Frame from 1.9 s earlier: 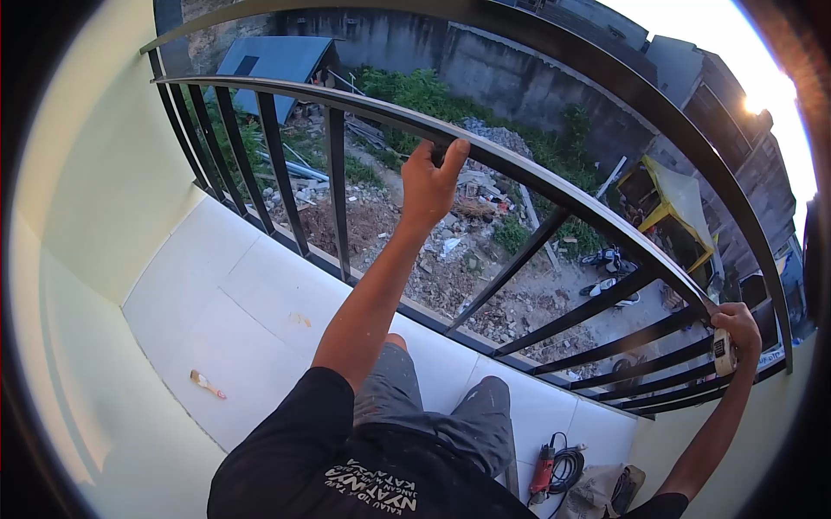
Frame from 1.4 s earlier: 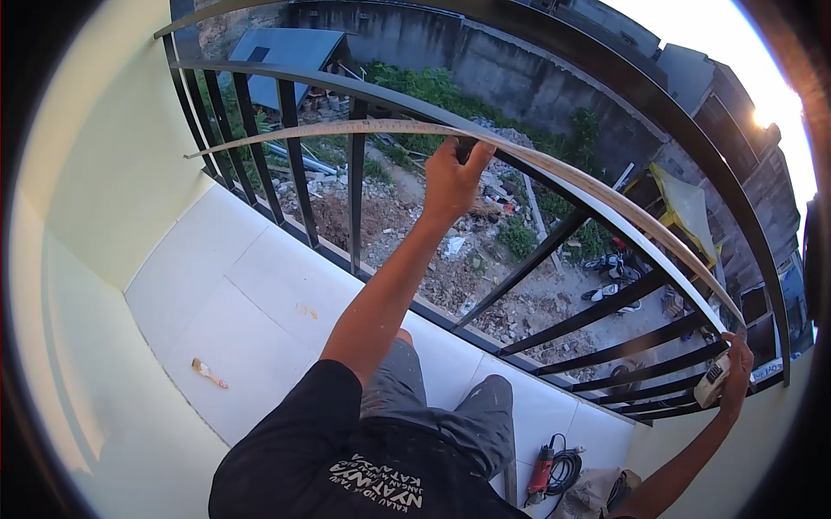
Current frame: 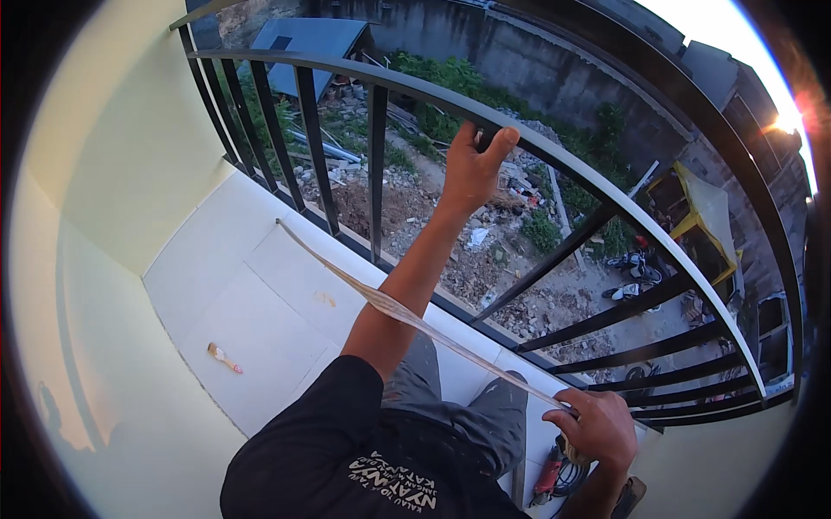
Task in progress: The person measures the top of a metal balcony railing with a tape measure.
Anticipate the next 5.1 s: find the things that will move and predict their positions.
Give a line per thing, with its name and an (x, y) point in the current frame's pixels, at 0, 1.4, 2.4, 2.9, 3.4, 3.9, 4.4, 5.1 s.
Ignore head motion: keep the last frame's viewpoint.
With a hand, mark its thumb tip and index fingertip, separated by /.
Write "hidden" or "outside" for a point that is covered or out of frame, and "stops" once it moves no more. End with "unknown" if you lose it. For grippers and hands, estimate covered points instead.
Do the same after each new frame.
tape measure: (576, 448) (518, 420) (550, 451) (531, 450) (485, 438) (492, 436) (487, 433) (527, 478)
left hand: (513, 128)/(504, 130) (491, 118)/(491, 131) (509, 129)/(501, 136) (508, 129)/(500, 138) (505, 127)/(499, 142) stops
right hand: (547, 417)/(562, 403) (513, 380)/(520, 381) (561, 421)/(548, 423) (544, 423)/(532, 425) (498, 414)/(487, 419) (509, 412)/(498, 415) (504, 409)/(492, 411) (527, 459)/(523, 462)

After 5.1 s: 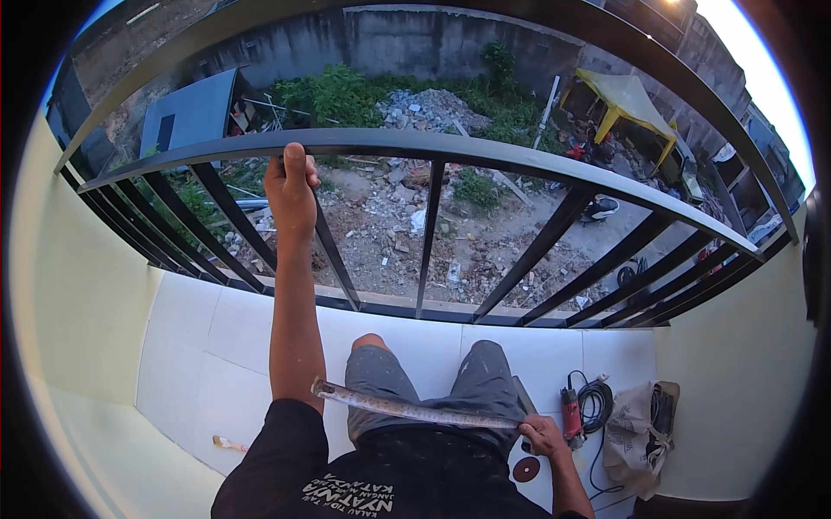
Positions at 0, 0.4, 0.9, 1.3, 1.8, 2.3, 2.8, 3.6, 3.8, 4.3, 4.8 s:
tape measure: (532, 442) (511, 449) (489, 433) (497, 430) stops
right hand: (522, 426)/(522, 429) (495, 437)/(503, 442) (467, 424)/(477, 427) (476, 416)/(485, 425) (485, 409)/(490, 424) stops

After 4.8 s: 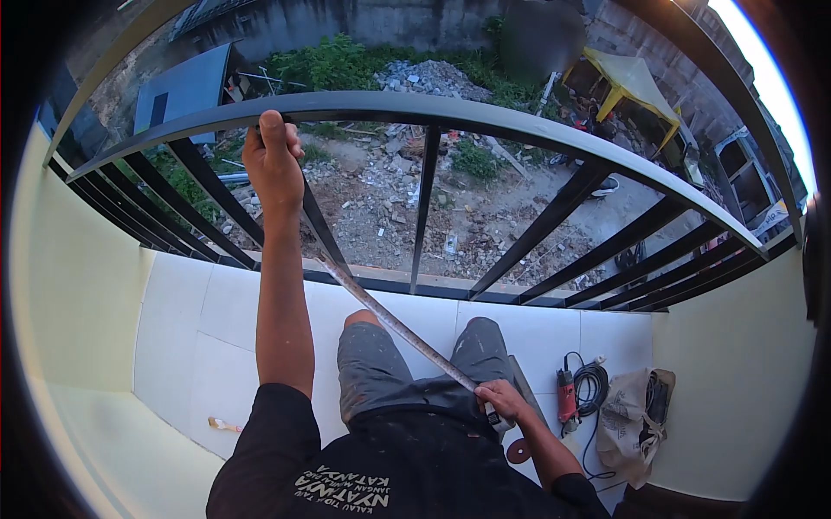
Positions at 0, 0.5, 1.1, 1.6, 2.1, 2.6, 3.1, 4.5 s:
left hand: (264, 113)/(285, 132) (259, 113)/(287, 116) (259, 114)/(285, 115) (260, 114)/(287, 115) (260, 112)/(288, 114) (261, 113)/(288, 117) (260, 114)/(287, 116) (264, 111)/(284, 129)

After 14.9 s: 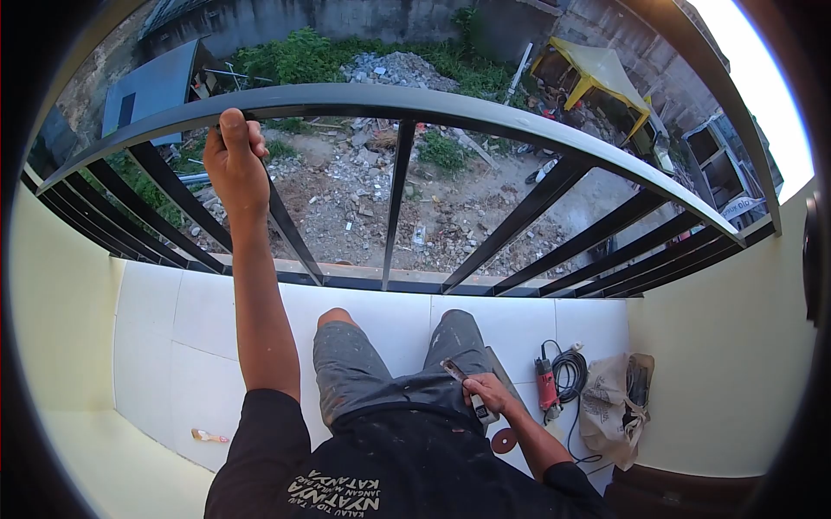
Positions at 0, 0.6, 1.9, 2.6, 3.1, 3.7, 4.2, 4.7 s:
left hand: (226, 112)/(251, 132) (227, 110)/(250, 129) (226, 111)/(250, 132) (227, 111)/(250, 131) (226, 111)/(251, 131) (227, 110)/(250, 131) (226, 108)/(249, 130) (500, 409)/(505, 329)
right hand: (467, 382)/(469, 397) (466, 381)/(469, 397) (463, 385)/(466, 395) (463, 385)/(465, 394) (463, 386)/(465, 394) (463, 386)/(464, 394) (463, 386)/(465, 394) (508, 370)/(503, 360)

